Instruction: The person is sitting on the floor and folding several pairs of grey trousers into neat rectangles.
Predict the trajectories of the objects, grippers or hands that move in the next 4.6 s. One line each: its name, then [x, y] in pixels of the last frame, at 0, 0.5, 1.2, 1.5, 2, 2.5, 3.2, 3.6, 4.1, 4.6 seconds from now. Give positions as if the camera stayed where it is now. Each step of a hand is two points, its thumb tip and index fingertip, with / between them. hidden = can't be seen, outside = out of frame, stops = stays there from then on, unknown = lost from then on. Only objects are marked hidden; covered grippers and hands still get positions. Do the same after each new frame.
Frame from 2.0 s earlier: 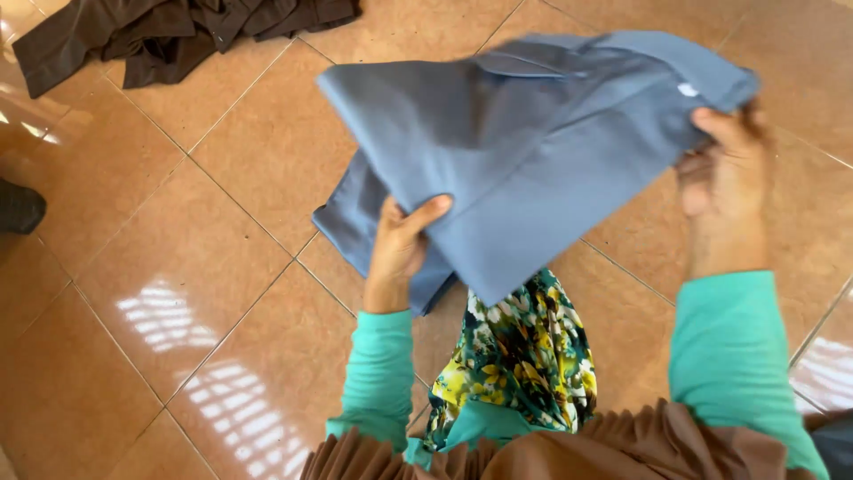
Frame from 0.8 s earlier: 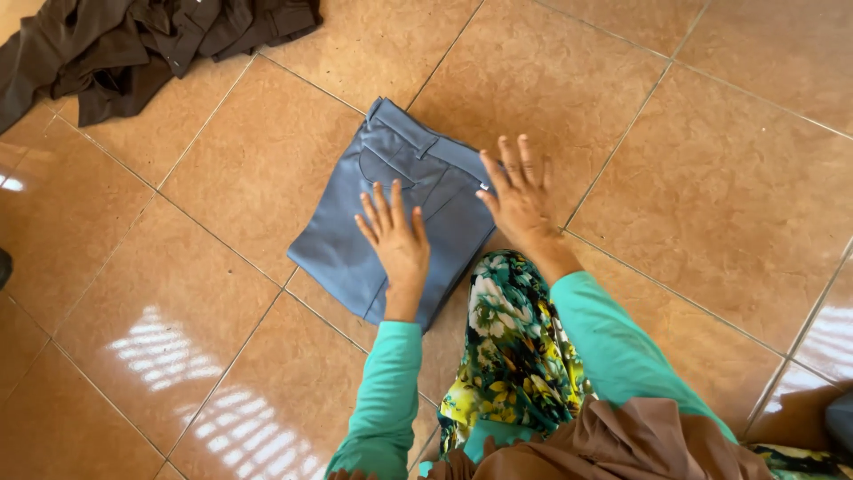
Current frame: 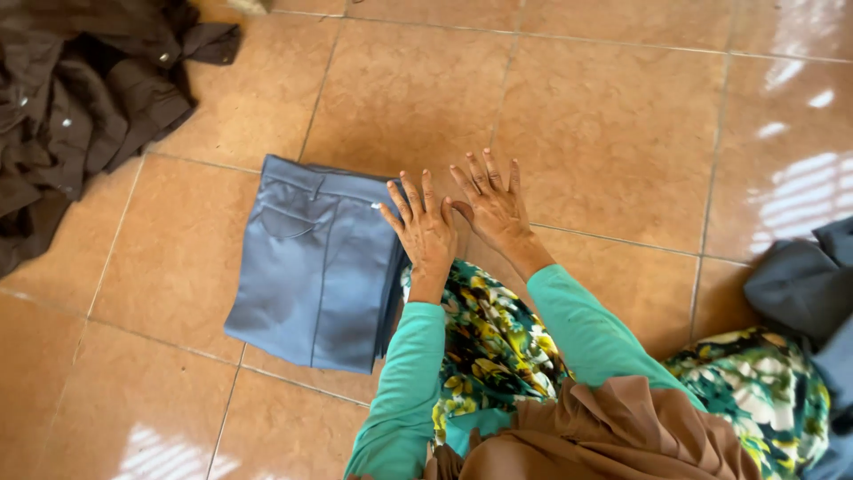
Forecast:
left hand: [447, 198]/[424, 171] [575, 201]/[563, 170] outside outside outside outside outside outside [708, 257]/[696, 245] [803, 258]/[776, 253]
right hand: [453, 204]/[453, 167] [578, 208]/[595, 172] outside outside outside outside outside outside outside outside

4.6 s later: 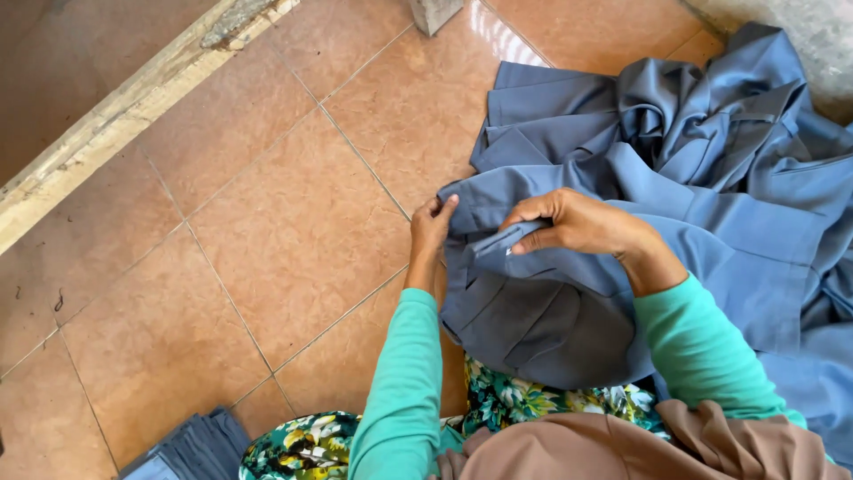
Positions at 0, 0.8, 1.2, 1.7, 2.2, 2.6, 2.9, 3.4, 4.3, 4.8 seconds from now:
grey trousers: [600, 273] [544, 255] [506, 223] [444, 162] [405, 250] [376, 268] [326, 327] [297, 359] [284, 332] [294, 335]
left hand: [455, 198]/[449, 204] [393, 196]/[386, 158] [273, 197]/[254, 166] [184, 231]/[184, 226] [280, 339]/[285, 354] [322, 303]/[342, 303] [205, 376]/[235, 373] [255, 375]/[278, 380] [169, 393]/[192, 382] [172, 407]/[196, 395]
right hand: [513, 250]/[503, 236] [485, 214]/[497, 198] [501, 186]/[503, 173] [436, 125]/[424, 113] [409, 286]/[406, 286] [390, 311]/[379, 304] [419, 319]/[419, 313] [399, 340]/[385, 322] [439, 334]/[440, 325] [426, 288]/[423, 278]

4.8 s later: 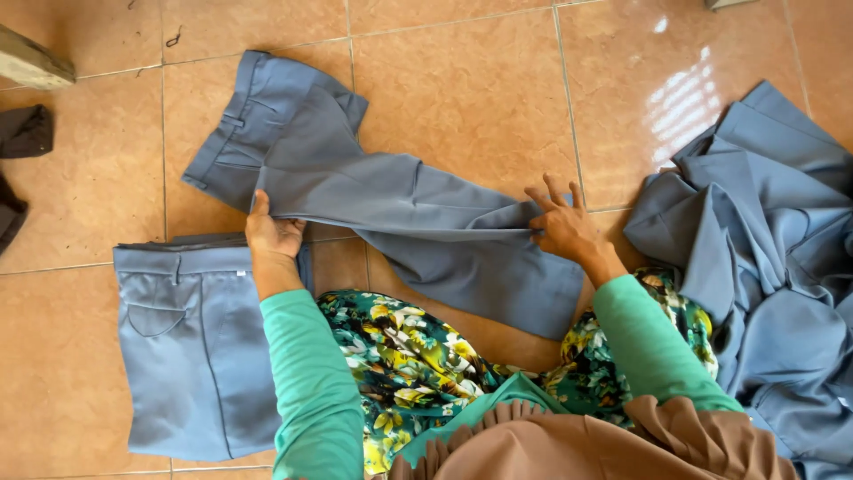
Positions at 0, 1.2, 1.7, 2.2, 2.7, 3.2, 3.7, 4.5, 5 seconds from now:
grey trousers: [386, 200] [388, 191] [414, 186] [478, 188] [530, 199] [457, 176] [459, 177] [518, 193] [501, 210]
left hand: [250, 189]/[272, 193] [383, 229]/[345, 218] [434, 257]/[435, 240] [487, 255]/[486, 251] [572, 300]/[573, 260] [537, 271]/[542, 266] [441, 207]/[439, 184] [512, 275]/[508, 240] [582, 310]/[573, 309]
right hand: [534, 242]/[535, 231] [574, 217]/[599, 207] [602, 205]/[621, 175] [727, 197]/[728, 172] [770, 153]/[782, 95] [585, 183]/[602, 163] [602, 235]/[614, 211] [664, 200]/[661, 173] [509, 240]/[526, 209]

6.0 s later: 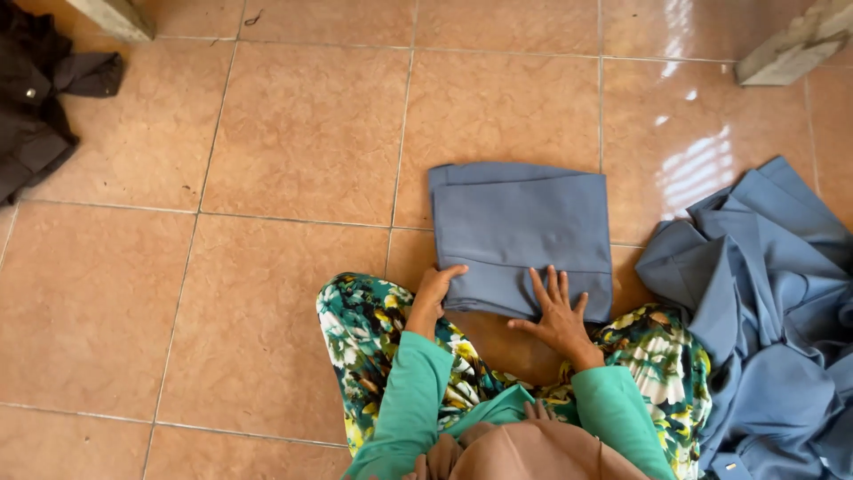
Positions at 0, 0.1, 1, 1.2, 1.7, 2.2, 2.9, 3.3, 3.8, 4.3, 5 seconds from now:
grey trousers: [520, 240] [507, 239] [495, 213] [497, 215] [512, 272] [425, 228] [228, 302] [211, 305] [229, 283] stops
left hand: [471, 266]/[447, 264] [453, 259]/[447, 258] [500, 285]/[494, 313] [479, 266]/[472, 267] [489, 323]/[488, 313] [375, 254]/[367, 250] [261, 388]/[233, 408] [254, 385]/[212, 403] [261, 277]/[223, 270] [295, 264]/[256, 256] [403, 216]/[373, 196]
right hand: [513, 320]/[533, 270] [513, 327]/[524, 269] [520, 283]/[531, 270] [517, 285]/[527, 268] [582, 245]/[582, 244] [505, 148]/[521, 136] [321, 243]/[331, 214] [307, 258]/[287, 232] [295, 271]/[276, 244] [317, 267]/[299, 236] [417, 227]/[417, 194]

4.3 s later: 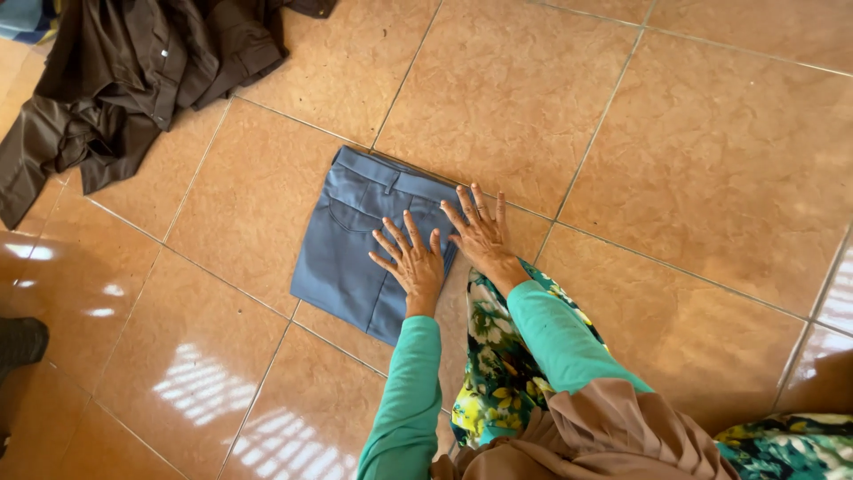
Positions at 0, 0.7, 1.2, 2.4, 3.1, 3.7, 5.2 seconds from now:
left hand: [438, 231]/[406, 213] [562, 211]/[538, 182] [737, 257]/[725, 213] outside outside outside [753, 110]/[765, 113]
right hand: [455, 237]/[447, 202] [571, 226]/[585, 191] [753, 267]/[807, 240] outside outside outside outside

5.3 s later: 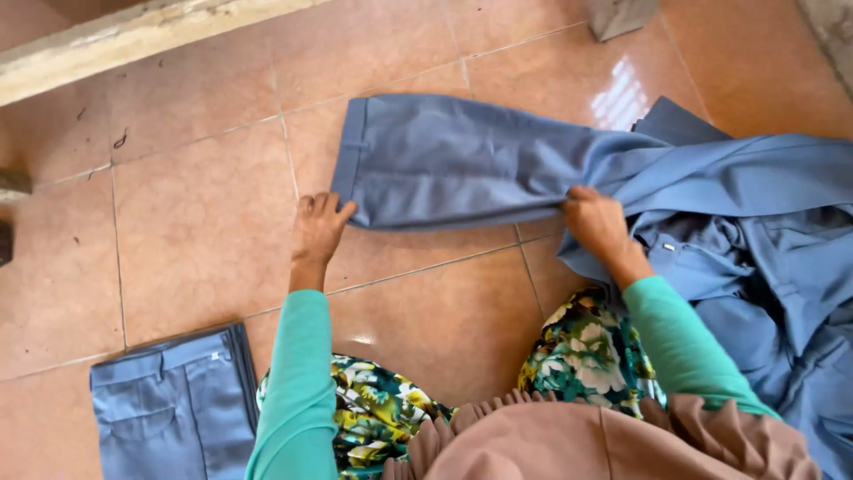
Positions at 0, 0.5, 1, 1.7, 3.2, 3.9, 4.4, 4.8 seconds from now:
grey trousers: [546, 163] [449, 209] [376, 224] [315, 257] [346, 251] [345, 256] [349, 266] [420, 267]
left hand: [345, 202]/[350, 208] [245, 283]/[249, 286] [363, 257]/[376, 278] [179, 301]/[207, 283] [363, 315]/[364, 300] [358, 320]/[357, 315] [367, 308]/[354, 291] [498, 300]/[488, 277]
right hand: [570, 208]/[572, 215] [469, 268]/[468, 272] [394, 284]/[400, 290] [425, 276]/[424, 273] [506, 270]/[517, 253] [506, 266]/[513, 261] [497, 262]/[510, 250] [595, 245]/[618, 168]

